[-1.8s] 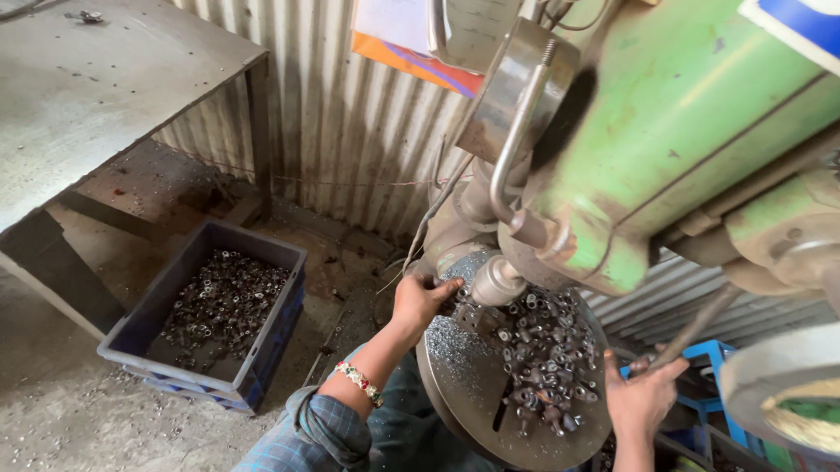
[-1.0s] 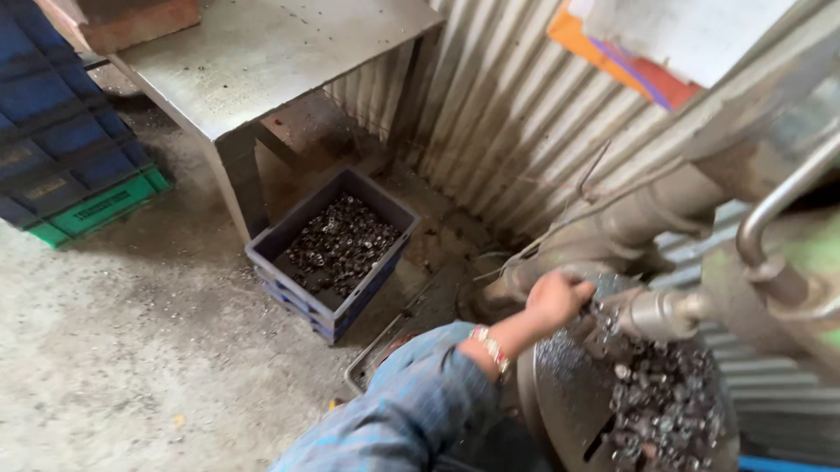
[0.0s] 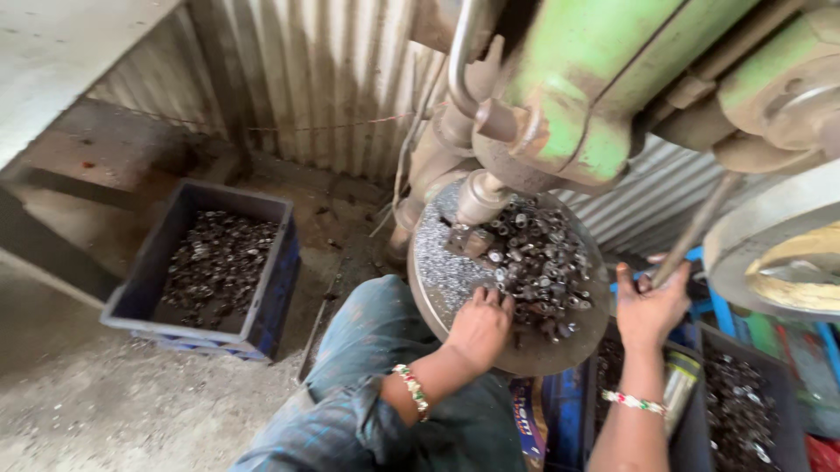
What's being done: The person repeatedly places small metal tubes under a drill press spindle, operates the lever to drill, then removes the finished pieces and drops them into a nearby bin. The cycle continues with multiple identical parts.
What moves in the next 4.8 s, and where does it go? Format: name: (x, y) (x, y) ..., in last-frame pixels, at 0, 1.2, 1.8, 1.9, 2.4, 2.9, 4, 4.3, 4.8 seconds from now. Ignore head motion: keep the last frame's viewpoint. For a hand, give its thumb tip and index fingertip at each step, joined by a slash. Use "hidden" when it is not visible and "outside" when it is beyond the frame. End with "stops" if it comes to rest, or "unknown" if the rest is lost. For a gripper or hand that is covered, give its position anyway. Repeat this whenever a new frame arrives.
drill press feed lever: (693, 231) (705, 240) (703, 237) (703, 237) (702, 235) (702, 239) hidden hidden (677, 256)
small metal tube piece: hidden (446, 223) (459, 229) (458, 226) (433, 214) (445, 228) (422, 187) (260, 187) hidden
left hand: (501, 320)/(505, 302) (444, 218)/(448, 214) (455, 226)/(460, 222) (454, 222)/(459, 219) (423, 195)/(420, 214) (442, 211)/(442, 224) (412, 175)/(415, 181) (245, 192)/(289, 203) (502, 337)/(517, 324)
right hand: (620, 267)/(656, 261) (628, 268)/(663, 271) (613, 177)/(647, 145) (612, 189)/(645, 158) (619, 278)/(665, 272) (618, 276)/(663, 273) (605, 227)/(638, 214) (627, 257)/(655, 248) (616, 274)/(652, 265)

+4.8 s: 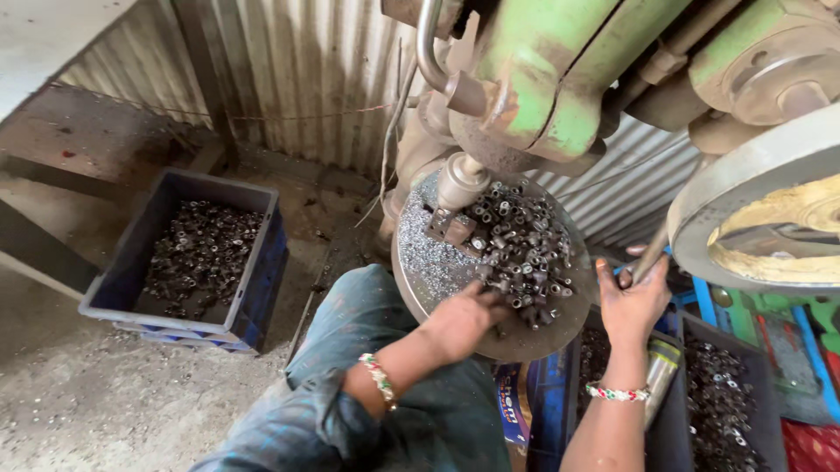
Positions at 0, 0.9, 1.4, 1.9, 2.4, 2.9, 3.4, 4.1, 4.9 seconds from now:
drill press feed lever: (659, 244) (682, 229) (679, 215) (665, 191) (677, 224) (682, 232) (685, 239) (690, 236) hidden
small metal tube piece: hidden (437, 211) (443, 217) (439, 213) (425, 211) (427, 219) (424, 230) (440, 209) (453, 218)
left hand: (487, 325)/(502, 312) (440, 207)/(427, 203) (435, 210)/(440, 209) (437, 205)/(433, 209) (417, 187)/(410, 208) (413, 206)/(416, 227) (411, 224)/(415, 246) (439, 190)/(423, 206) (452, 197)/(449, 209)
right hand: (600, 263)/(634, 254) (607, 261)/(639, 256) (598, 236)/(660, 226) (586, 201)/(658, 181) (595, 267)/(640, 259) (598, 271)/(644, 264) (599, 277)/(646, 268) (604, 267)/(653, 261) (596, 172)/(620, 153)

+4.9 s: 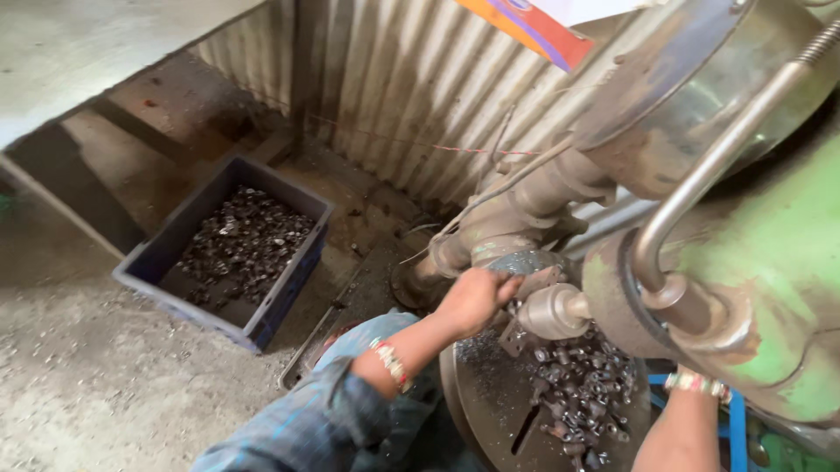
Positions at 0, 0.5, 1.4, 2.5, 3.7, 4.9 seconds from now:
drill press feed lever: hidden hidden (713, 457) (766, 408) hidden (749, 350)
small metal tube piece: (512, 302) (385, 220) hidden hidden hidden hidden
left hand: (519, 281)/(508, 289) (370, 199)/(354, 213) (456, 420)/(467, 404) (490, 277)/(469, 291) (505, 284)/(498, 287) (496, 279)/(491, 291)
right hand: (671, 292)/(703, 282) (669, 398)/(722, 404) (656, 425)/(708, 429) (662, 411)/(711, 425) (666, 281)/(735, 275) (648, 326)/(719, 329)

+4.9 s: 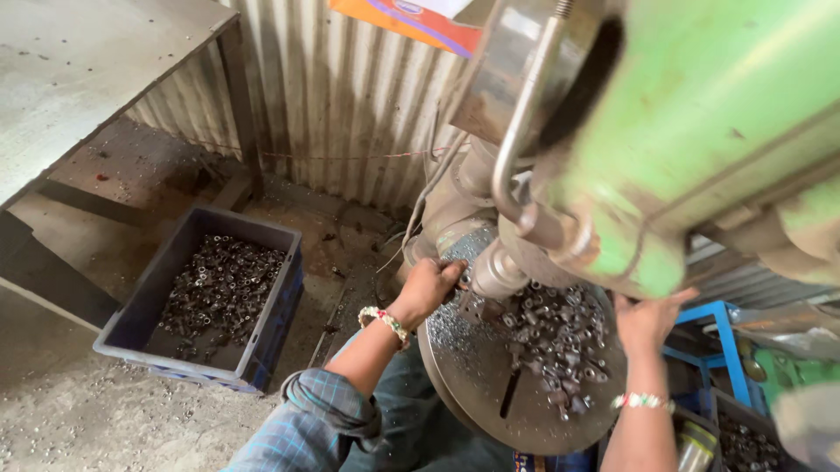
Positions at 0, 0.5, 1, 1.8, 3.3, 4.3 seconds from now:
drill press feed lever: (702, 273) (711, 322) (723, 316) (694, 334) hidden (713, 310)
small metal tube piece: (462, 279) (423, 249) hidden hidden hidden hidden
small metal tube piece: hidden hidden hidden (524, 342) (463, 281) (452, 270)
left hand: (464, 265)/(463, 277) (403, 231)/(415, 253) (319, 327)/(324, 307) (511, 358)/(516, 346) (456, 276)/(461, 270) (449, 256)/(437, 263)
right hand: (612, 275)/(673, 261) (631, 326)/(693, 314) (635, 355)/(677, 352) (628, 344)/(672, 336) (615, 233)/(687, 208) (618, 341)/(673, 340)

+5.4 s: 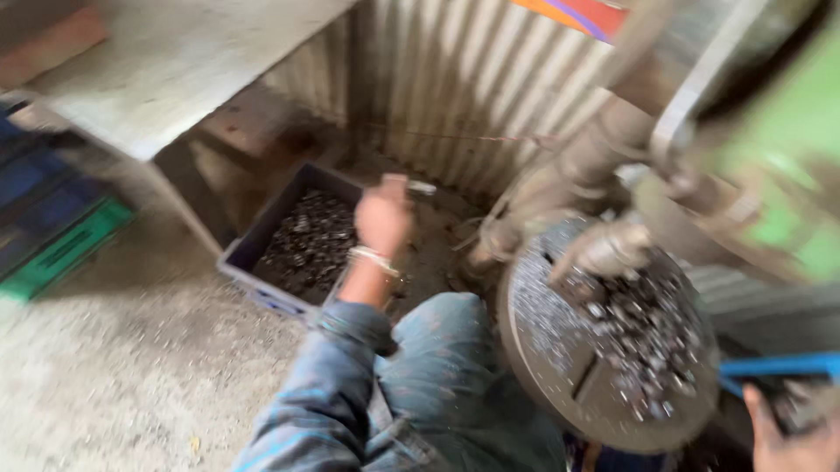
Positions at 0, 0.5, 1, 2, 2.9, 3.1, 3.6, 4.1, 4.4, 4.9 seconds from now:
drill press feed lever: hidden (773, 374) (807, 353) (836, 324) (833, 348) (831, 346) outside (835, 356) (833, 356) hidden
small metal tube piece: hidden hidden (598, 305) (548, 265) (529, 253) (530, 254) (516, 267) (530, 260) (529, 271) (549, 267)
left hand: (404, 182)/(390, 184) (546, 360)/(566, 346) (595, 334)/(597, 318) (545, 256)/(550, 255) (527, 232)/(521, 249) (527, 235)/(518, 248) (511, 253)/(509, 263) (528, 244)/(518, 255) (538, 247)/(535, 261) (559, 251)/(552, 263)
right hand: (744, 380)/(790, 384) (713, 351)/(756, 358) (719, 353)/(765, 367) (718, 311)/(809, 320) (710, 368)/(780, 373) (708, 369)/(783, 375) (710, 371)/(781, 383) (705, 366)/(777, 377) (703, 361)/(779, 373) (735, 255)/(808, 249)

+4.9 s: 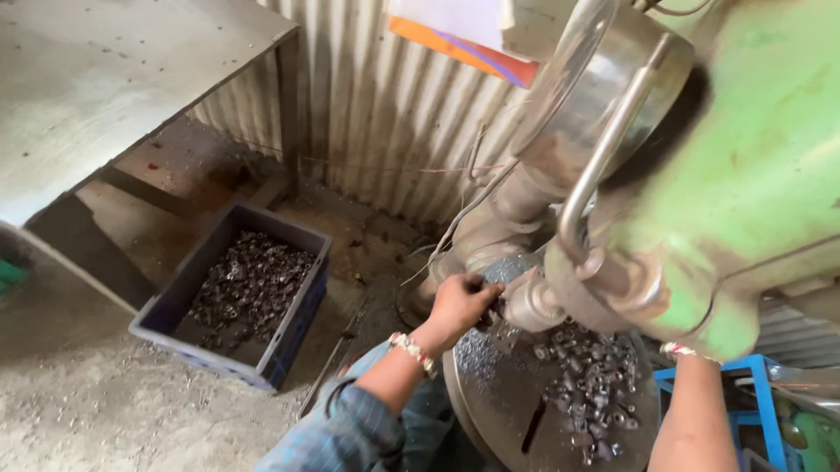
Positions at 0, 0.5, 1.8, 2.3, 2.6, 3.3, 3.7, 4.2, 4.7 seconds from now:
drill press feed lever: hidden hidden (761, 363) (763, 364) (763, 368) (753, 302) (761, 368) (761, 366) (752, 350)
small metal tube piece: (492, 304) (307, 220) hidden hidden hidden hidden hidden hidden hidden
small metal tube piece: hidden hidden (414, 315) (482, 293) (488, 294) (488, 302) (464, 293) (475, 295) (480, 306)
left hand: (500, 287)/(495, 299) (333, 226)/(304, 241) (430, 328)/(419, 312) (488, 308)/(485, 288) (486, 304)/(491, 287) (486, 294)/(490, 292) (462, 271)/(458, 288) (481, 273)/(473, 284) (486, 289)/(483, 304)

